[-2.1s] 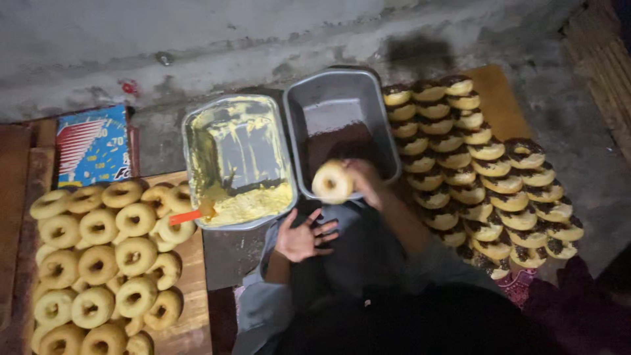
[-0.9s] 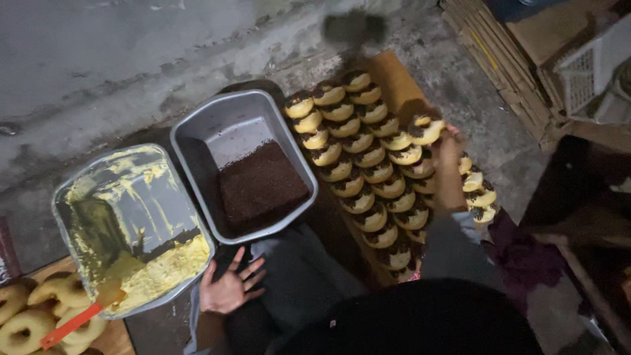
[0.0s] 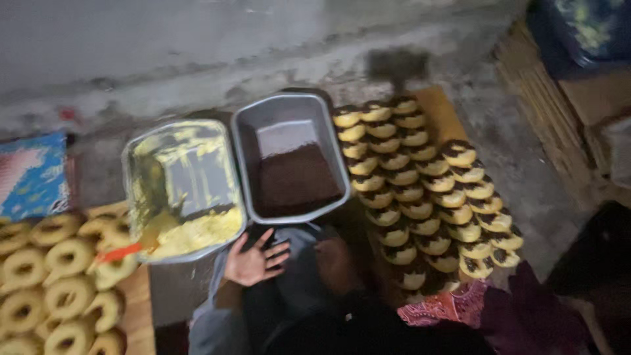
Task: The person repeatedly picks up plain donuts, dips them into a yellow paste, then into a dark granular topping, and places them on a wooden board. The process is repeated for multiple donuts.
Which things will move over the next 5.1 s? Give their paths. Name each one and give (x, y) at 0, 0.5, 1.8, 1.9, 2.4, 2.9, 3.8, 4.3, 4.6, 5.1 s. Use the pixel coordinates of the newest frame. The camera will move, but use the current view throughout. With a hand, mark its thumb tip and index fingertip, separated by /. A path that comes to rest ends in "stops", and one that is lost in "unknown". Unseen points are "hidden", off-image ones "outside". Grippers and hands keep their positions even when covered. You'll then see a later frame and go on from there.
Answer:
golden ring donut: (107, 345) (107, 345) (233, 287) (232, 274) (194, 230) (187, 244) (233, 337) (224, 340) (245, 274) (292, 183)
pale ring donut: (69, 338) (69, 338) (209, 314) (193, 315) (187, 305) (193, 290) (217, 332) (216, 323) (239, 283) (252, 270)
left hand: (246, 234)/(273, 230) (191, 312)/(200, 303) (191, 327)/(176, 322) (184, 324)/(171, 323) (142, 325)/(163, 303) (157, 307)/(169, 287) outside/(199, 336) outside/(201, 327) (201, 302)/(224, 277) (221, 276)/(241, 258)
right hand: (313, 269)/(314, 254) (271, 304)/(267, 286) (218, 310)/(217, 284) (214, 296)/(215, 272) (185, 255)/(174, 247) (183, 273)/(172, 265) outside (235, 354)/(231, 326) (241, 297)/(237, 273) (291, 184)/(292, 171)

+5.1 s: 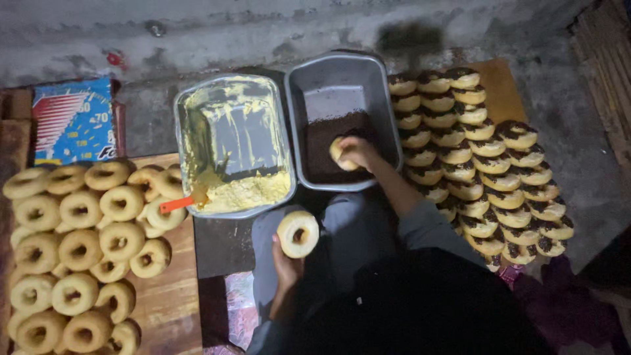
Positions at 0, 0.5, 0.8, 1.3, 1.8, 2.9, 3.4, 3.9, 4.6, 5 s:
golden ring donut: (344, 153) (387, 150) (509, 132) (514, 122) stops
pale ring donut: (298, 234) (288, 237) (274, 241) (281, 239) (338, 227) (414, 143) (523, 103) (510, 102) (505, 111) (505, 111)
ring donut: (121, 241) (121, 241) (121, 241) (121, 241) (121, 241) (121, 241) (121, 241) (121, 241) (121, 241) (147, 217)
left hand: (272, 235)/(291, 220) (265, 238)/(280, 227) (251, 239)/(272, 228) (261, 232)/(286, 218) (319, 210)/(334, 207) (243, 237)/(262, 228) unknown
right hand: (341, 153)/(342, 140) (415, 143)/(408, 136) (535, 135)/(531, 131) (536, 114)/(542, 112) (384, 206)/(368, 199) (441, 142)/(438, 139) (546, 102)/(554, 99) (517, 105)/(519, 114) (332, 221)/(328, 207) (316, 243)/(313, 233)

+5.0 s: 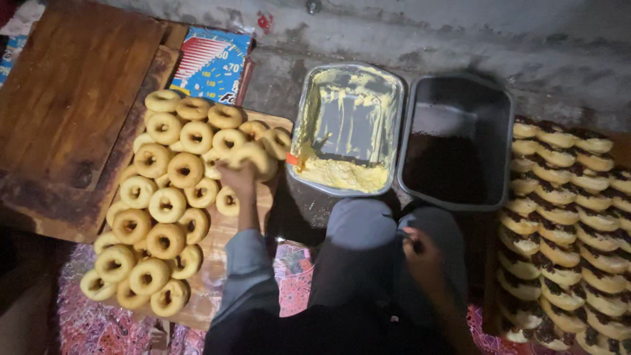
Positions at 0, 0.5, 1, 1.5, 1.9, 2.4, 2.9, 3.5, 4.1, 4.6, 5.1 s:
ring donut: (250, 159) (297, 214) (325, 202) (309, 207) (314, 210) (390, 196) (458, 156) (511, 179) outside outside outside
pale ring donut: (275, 143) (306, 204) (306, 222) (305, 218) (309, 220) (347, 212) (381, 208) (419, 215) (528, 235) (534, 239) (553, 242)
left hand: (245, 161)/(223, 159) (295, 217)/(287, 206) (286, 213)/(302, 202) (288, 207)/(306, 198) (290, 209)/(310, 200) (322, 200)/(344, 191) (356, 195)/(376, 190) (395, 200)/(414, 198) (500, 217)/(520, 224) (508, 222)/(521, 233) (522, 218)/(536, 224)
right hand: (406, 240)/(406, 229) (358, 224)/(361, 202) (328, 220)/(325, 203) (320, 224)/(312, 213) (325, 228)/(319, 216) (386, 218)/(384, 200) (451, 161)/(454, 152) (533, 183)/(524, 171) outside outside (560, 221)/(532, 216)

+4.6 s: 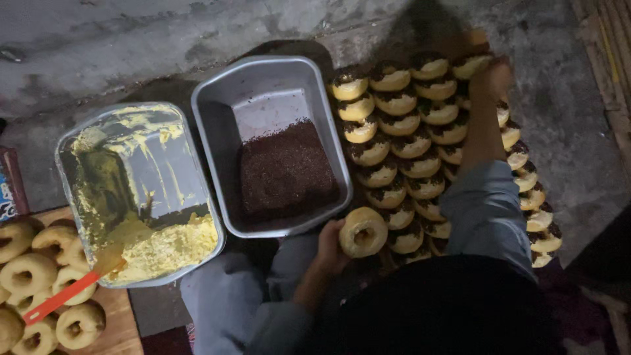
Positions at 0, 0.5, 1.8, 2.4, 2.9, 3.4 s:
pale ring donut: (363, 233) (357, 254) (420, 137) (480, 36) (477, 41) (471, 54)
left hand: (341, 221)/(359, 222) (335, 227)/(357, 218) (350, 233)/(357, 214) (358, 225)/(360, 211) (353, 225)/(355, 215) (336, 218)/(342, 213)
right hand: (485, 57)/(487, 55) (353, 230)/(335, 228) (454, 129)/(447, 122) (495, 34)/(497, 31) (482, 46)/(484, 45) (524, 287)/(523, 285)

